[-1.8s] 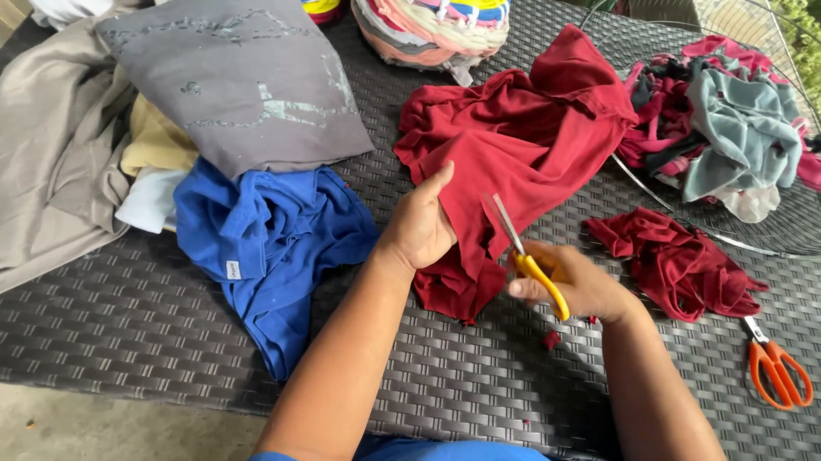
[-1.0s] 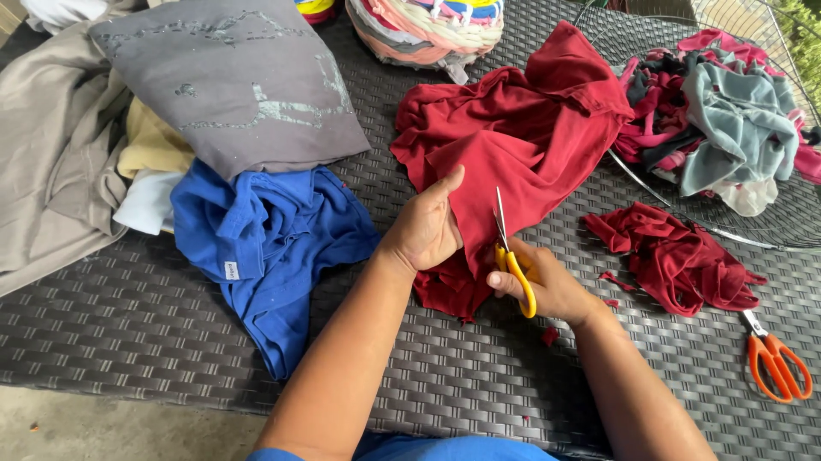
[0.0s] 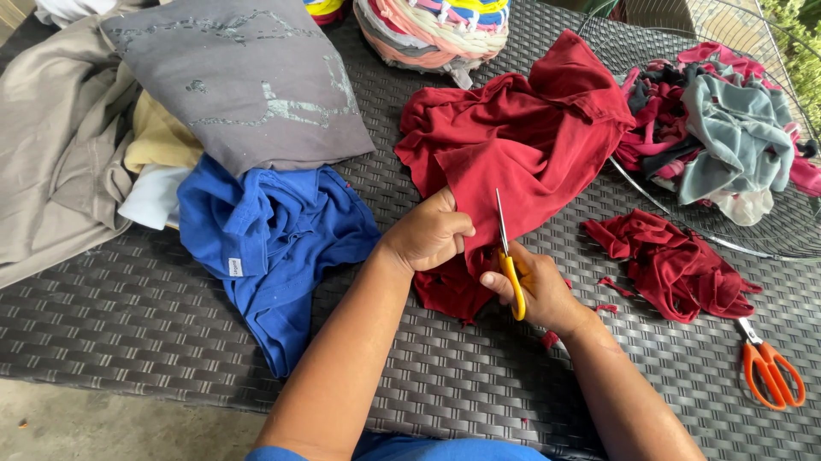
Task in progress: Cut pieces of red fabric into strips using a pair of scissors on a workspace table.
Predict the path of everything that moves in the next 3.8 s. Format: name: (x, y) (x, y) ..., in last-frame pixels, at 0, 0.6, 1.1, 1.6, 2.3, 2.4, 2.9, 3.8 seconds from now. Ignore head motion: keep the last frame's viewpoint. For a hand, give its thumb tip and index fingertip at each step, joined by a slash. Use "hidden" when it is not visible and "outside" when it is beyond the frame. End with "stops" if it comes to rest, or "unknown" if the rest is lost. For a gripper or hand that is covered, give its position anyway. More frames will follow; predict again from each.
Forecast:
left hand: (466, 234)/(486, 196) (478, 201)/(475, 174) (478, 221)/(486, 192) (474, 230)/(485, 203) (484, 227)/(488, 204) (499, 198)/(495, 183) (478, 209)/(464, 203) (483, 199)/(482, 182)
right hand: (483, 280)/(496, 277) (482, 277)/(496, 278) (482, 267)/(497, 261) (479, 262)/(502, 261) (485, 264)/(506, 270) (487, 272)/(506, 278) (490, 275)/(500, 277) (489, 280)/(505, 284)

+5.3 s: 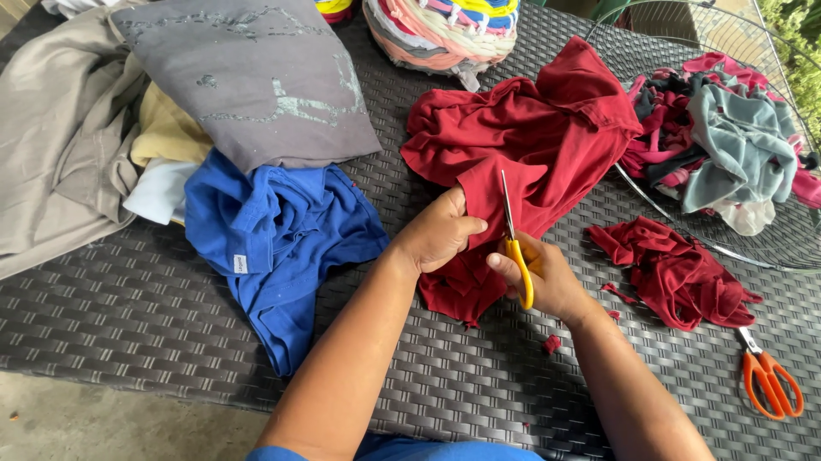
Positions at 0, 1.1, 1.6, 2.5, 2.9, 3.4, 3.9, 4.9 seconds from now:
yellow-handled scissors: (514, 245) (515, 261) (512, 248) (512, 251) (509, 253) (510, 253) (512, 250) (508, 243)
left hand: (480, 233)/(489, 200) (498, 209)/(494, 180) (497, 215)/(491, 181) (492, 221)/(486, 180) (490, 220)/(485, 177) (491, 227)/(489, 181) (500, 217)/(497, 186) (498, 219)/(493, 188)
right hand: (492, 262)/(503, 269) (494, 281)/(505, 285) (491, 263)/(499, 268) (489, 269)/(500, 274) (487, 273)/(499, 278) (487, 272)/(501, 277) (488, 267)/(505, 277) (482, 260)/(499, 269)

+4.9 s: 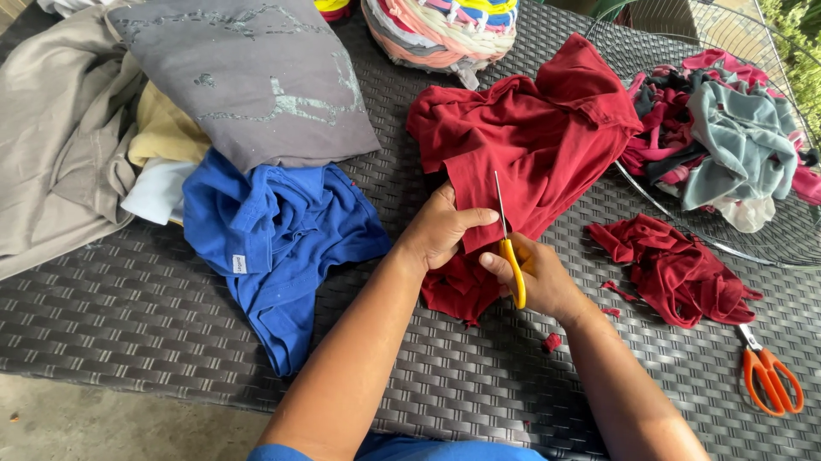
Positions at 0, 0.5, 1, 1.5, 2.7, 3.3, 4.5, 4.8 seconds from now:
yellow-handled scissors: (507, 243) (514, 260) (511, 242) (511, 245) (507, 238) (509, 234) (505, 235) (505, 241)
left hand: (496, 219)/(491, 189) (498, 206)/(492, 188) (504, 222)/(500, 194) (505, 223)/(496, 186) (504, 221)/(498, 188) (505, 233)/(501, 200) (493, 215)/(486, 188) (485, 195)/(474, 167)
right hand: (481, 261)/(498, 270) (492, 281)/(509, 288) (493, 267)/(508, 270) (491, 265)/(511, 274) (486, 261)/(501, 266) (484, 252)/(498, 259) (486, 254)/(503, 262) (488, 261)/(504, 269)

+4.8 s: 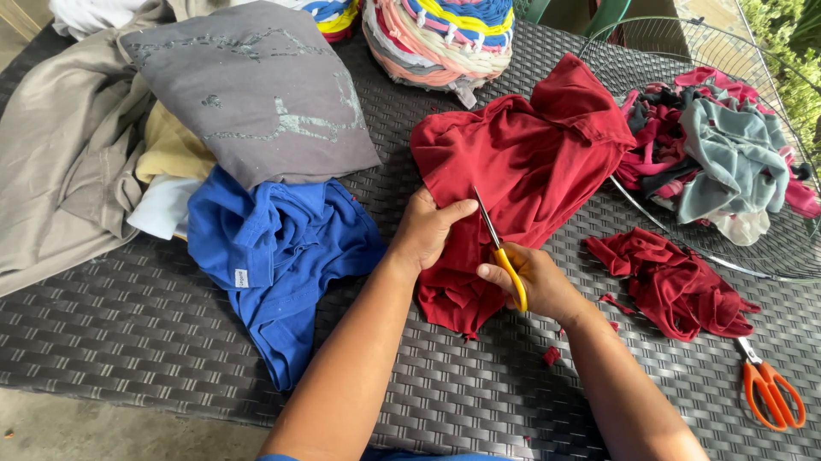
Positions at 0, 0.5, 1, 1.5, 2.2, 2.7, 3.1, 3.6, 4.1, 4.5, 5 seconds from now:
large red fabric garment: (508, 179) (507, 177) (508, 178) (509, 175) (505, 178) (507, 203) (486, 217) (513, 179) (494, 200) (489, 208) (515, 190)
yellow-handled scissors: (500, 252) (495, 243) (493, 240) (492, 232) (530, 247) (542, 169) (518, 238) (652, 145) (486, 199) (526, 167) (587, 48)
left hand: (480, 207)/(470, 179) (482, 217)/(471, 183) (480, 220)/(469, 183) (483, 227)/(476, 188) (456, 196)/(446, 174) (484, 262)/(502, 227) (463, 196)/(479, 192) (457, 169)/(498, 171) (478, 202)/(506, 213) (481, 187)/(492, 210) (508, 237)/(524, 220)
right hand: (484, 272)/(500, 279) (477, 265)/(493, 267) (477, 258)/(493, 265) (473, 252)/(489, 256) (518, 275)/(527, 274) (555, 190)/(547, 159) (511, 200)/(518, 186) (606, 137)/(651, 125) (496, 225)/(487, 201) (516, 191)/(514, 170) (543, 79)/(565, 56)

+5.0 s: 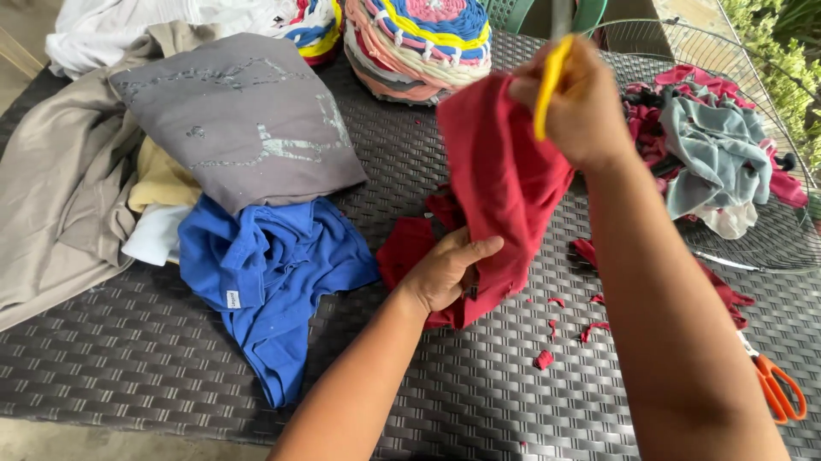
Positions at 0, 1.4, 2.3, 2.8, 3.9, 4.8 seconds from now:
large red fabric garment: (498, 199) (469, 198) (472, 199) stops
yellow-handled scissors: (557, 58) (530, 271) (484, 259) (486, 251) (486, 257) (488, 239)
left hand: (494, 245)/(510, 228) (422, 177)/(420, 165) (444, 152)/(470, 152) (443, 149)/(478, 154) (433, 144)/(470, 146) (462, 197)/(477, 155)
right hand: (518, 89)/(536, 67) (518, 306)/(520, 292) (461, 281)/(475, 268) (455, 270)/(475, 263) (459, 276)/(475, 280) (459, 260)/(474, 265)

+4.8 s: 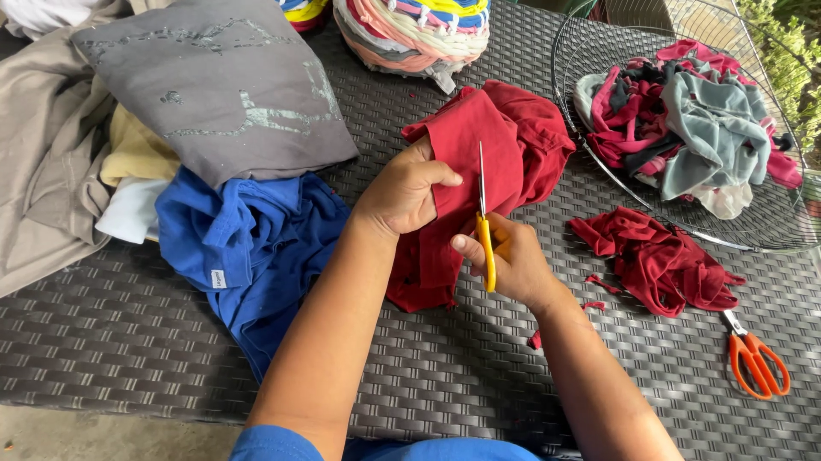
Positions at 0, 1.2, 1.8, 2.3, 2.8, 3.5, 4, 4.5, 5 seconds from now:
left hand: (458, 177)/(474, 132) (471, 165)/(469, 135) (471, 193)/(472, 142) (459, 166)/(455, 137) (471, 183)/(468, 144) (474, 195)/(474, 151) (478, 174)/(471, 138) (467, 175)/(460, 137) (472, 193)/(473, 142)

